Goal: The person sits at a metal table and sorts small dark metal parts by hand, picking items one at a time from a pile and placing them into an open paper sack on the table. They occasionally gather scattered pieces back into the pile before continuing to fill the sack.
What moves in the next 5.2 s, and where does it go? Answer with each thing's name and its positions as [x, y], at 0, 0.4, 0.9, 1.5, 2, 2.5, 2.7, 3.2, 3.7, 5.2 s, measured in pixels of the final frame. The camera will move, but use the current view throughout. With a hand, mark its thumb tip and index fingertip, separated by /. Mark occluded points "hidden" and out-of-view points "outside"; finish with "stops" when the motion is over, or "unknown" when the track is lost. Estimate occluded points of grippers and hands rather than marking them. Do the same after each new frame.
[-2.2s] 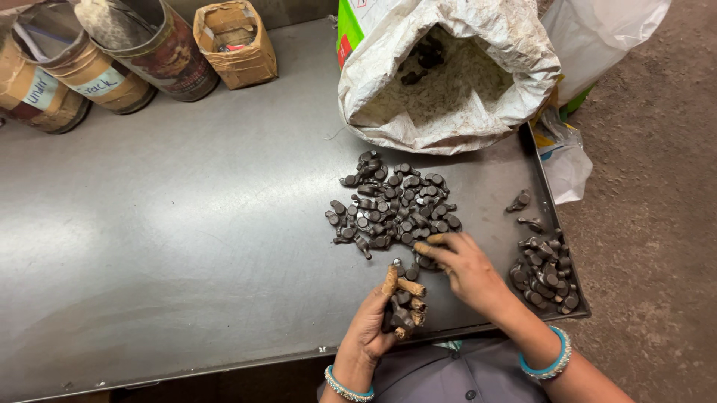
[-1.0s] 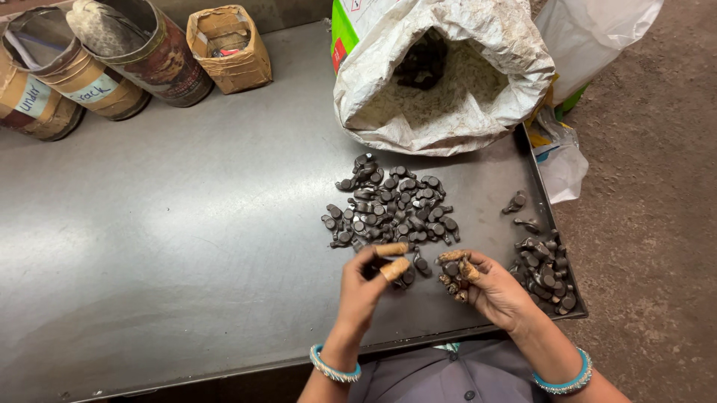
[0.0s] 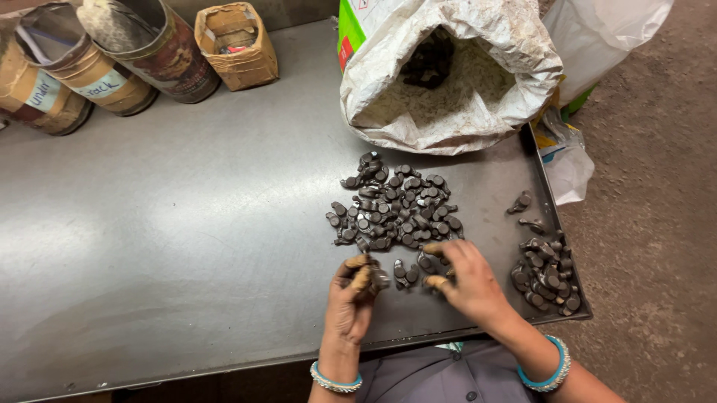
handful of dark metal parts: [373, 279] [366, 287] [383, 286] [383, 294] [400, 295] [401, 296] [391, 290] [335, 260] [353, 260] [406, 284]
small dark metal part: [430, 264] [441, 262] [465, 265] hidden hidden hidden hidden hidden hidden hidden
small dark metal part: [400, 273] [400, 273] [400, 273] [412, 269] [475, 264] [476, 265] [502, 275] hidden hidden hidden
small dark metal part: [412, 273] [412, 273] [412, 273] [412, 273] [412, 273] [412, 273] [412, 273] [412, 273] [435, 275] hidden
left hand: [366, 268]/[363, 257] [389, 280]/[380, 270] [405, 283]/[397, 270] [390, 275]/[397, 271] [418, 290]/[417, 265] [416, 289]/[415, 272] [408, 279]/[405, 264] [355, 252]/[320, 217] [377, 263]/[350, 232] [386, 258]/[411, 262]
right hand: [429, 280]/[430, 249] [439, 269]/[439, 245] [471, 258]/[449, 253] [435, 273]/[410, 253] [484, 257]/[470, 250] [489, 261]/[474, 245] [510, 272]/[494, 259] [627, 295]/[643, 286] [443, 277]/[420, 257] [434, 235]/[426, 222]

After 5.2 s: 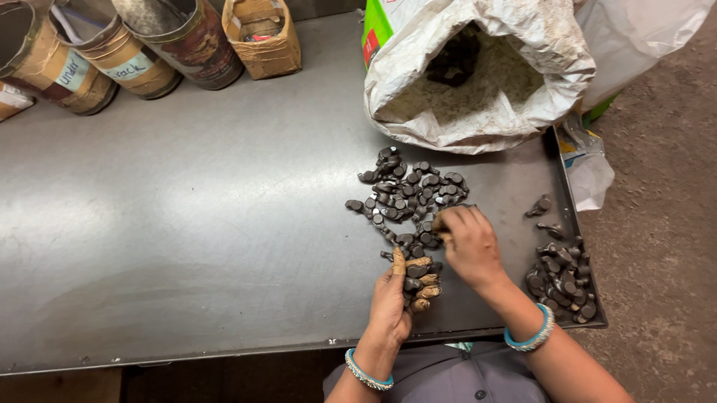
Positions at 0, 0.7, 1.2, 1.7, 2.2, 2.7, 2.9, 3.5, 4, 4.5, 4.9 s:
handful of dark metal parts: [416, 282] [418, 290] [431, 300] [429, 301] [410, 294] [413, 299] [415, 302] [426, 310] [431, 177] hidden hidden
small dark metal part: [441, 228] [469, 268] [459, 272] [445, 283] hidden hidden hidden hidden hidden hidden hidden
small dark metal part: hidden [444, 238] [444, 238] [444, 238] [447, 238] [464, 273] [465, 270] [446, 287] hidden hidden hidden
small dark metal part: hidden hidden hidden hidden hidden hidden hidden hidden [435, 243] [448, 258] [464, 263]
left hand: [398, 255]/[422, 260] [411, 257]/[431, 271] [435, 270]/[446, 280] [424, 264]/[441, 280] [402, 264]/[419, 273] [409, 275]/[427, 272] [414, 276]/[431, 276] [427, 286]/[437, 278] [428, 141]/[441, 136] [427, 204]/[415, 175] [403, 271]/[399, 252]
right hand: [447, 235]/[440, 221] [480, 270]/[484, 249] [465, 270]/[454, 252] [457, 278]/[445, 268] [442, 249]/[443, 227] [474, 276]/[468, 255] [476, 273]/[466, 253] [452, 291]/[445, 281] [430, 260]/[418, 238] [450, 266]/[455, 249] [474, 262]/[460, 248]

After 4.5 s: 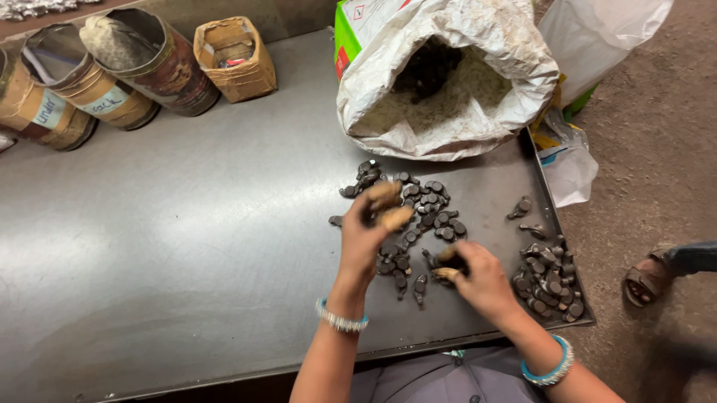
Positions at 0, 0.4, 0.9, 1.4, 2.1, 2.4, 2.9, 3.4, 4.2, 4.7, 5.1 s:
handful of dark metal parts: hidden hidden hidden [377, 298] [400, 292] [412, 286] [418, 304] [366, 292] [410, 304] [390, 303] [408, 308]
small dark metal part: [439, 263] [454, 268] [439, 283] hidden hidden hidden hidden hidden hidden hidden hidden
small dark metal part: hidden hidden [459, 239] [448, 256] [454, 266] [471, 266] [437, 292] hidden hidden hidden hidden
small dark metal part: hidden hidden hidden hidden hidden hidden [439, 262] [446, 266] [436, 279] hidden hidden
left hand: [410, 213]/[396, 185] [394, 281]/[389, 262] [404, 271]/[423, 269] [392, 300]/[382, 286] [415, 292]/[398, 284] [422, 285]/[413, 271] [400, 270]/[422, 277] [376, 277]/[370, 266] [394, 270]/[417, 278] [398, 285]/[399, 265] [420, 292]/[422, 275]
right hand: [442, 271]/[445, 254] [464, 267]/[449, 253] [451, 279]/[438, 266] [455, 269]/[460, 245] [460, 266]/[458, 246] [479, 259]/[462, 246] [455, 292]/[439, 273] [453, 271]/[450, 252] [440, 274]/[435, 257] [448, 265]/[443, 240] [466, 271]/[463, 251]

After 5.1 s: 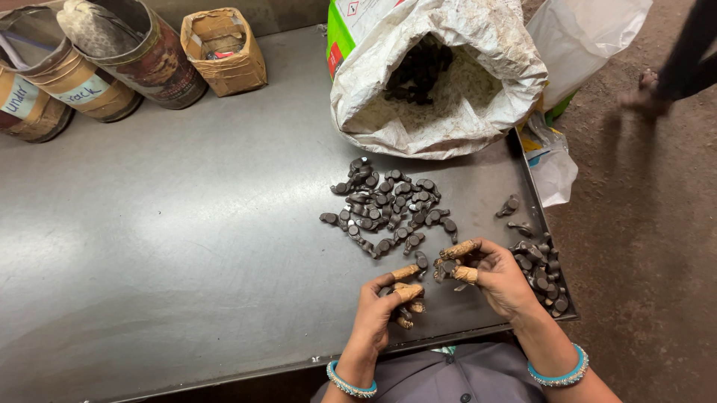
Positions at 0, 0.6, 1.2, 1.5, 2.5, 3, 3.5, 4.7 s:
handful of dark metal parts: [398, 306] [398, 307] [377, 294] [363, 293] [371, 296] [407, 229] hidden hidden
small dark metal part: [421, 262] [421, 262] [415, 265] [437, 263] [452, 268] [519, 262] hidden hidden
left hand: [410, 290]/[411, 273] [405, 280]/[414, 272] [359, 265]/[387, 268] [346, 263]/[372, 264] [355, 266]/[382, 269] [392, 192]/[421, 199] [413, 170]/[400, 153] [396, 282]/[370, 243]
right hand: [455, 268]/[452, 249] [458, 254]/[450, 249] [434, 270]/[412, 261] [439, 269]/[438, 247] [451, 284]/[460, 247] [515, 264]/[513, 243] [591, 279]/[598, 272] [443, 272]/[438, 253]

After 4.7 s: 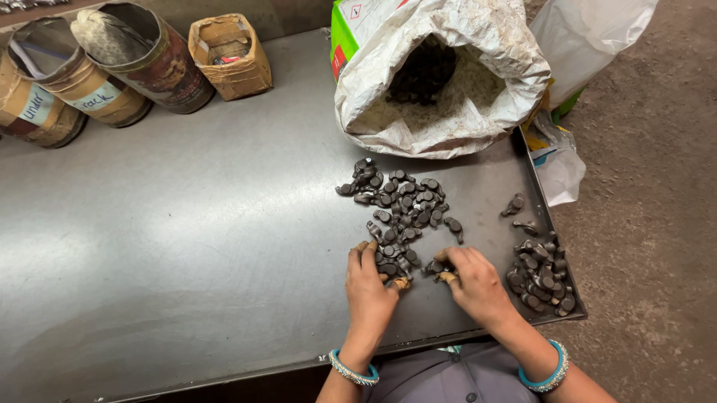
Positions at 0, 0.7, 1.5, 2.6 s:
small dark metal part: [436, 268] [451, 266] hidden hidden
small dark metal part: hidden hidden [451, 263] [489, 275]
handful of dark metal parts: [388, 272] [396, 279] [396, 282] [403, 286]
left hand: [402, 281]/[375, 243] [416, 275]/[402, 259] [411, 272]/[413, 260] [434, 287]/[426, 274]
right hand: [449, 272]/[444, 252] [463, 264]/[450, 255] [461, 273]/[463, 255] [496, 281]/[493, 267]

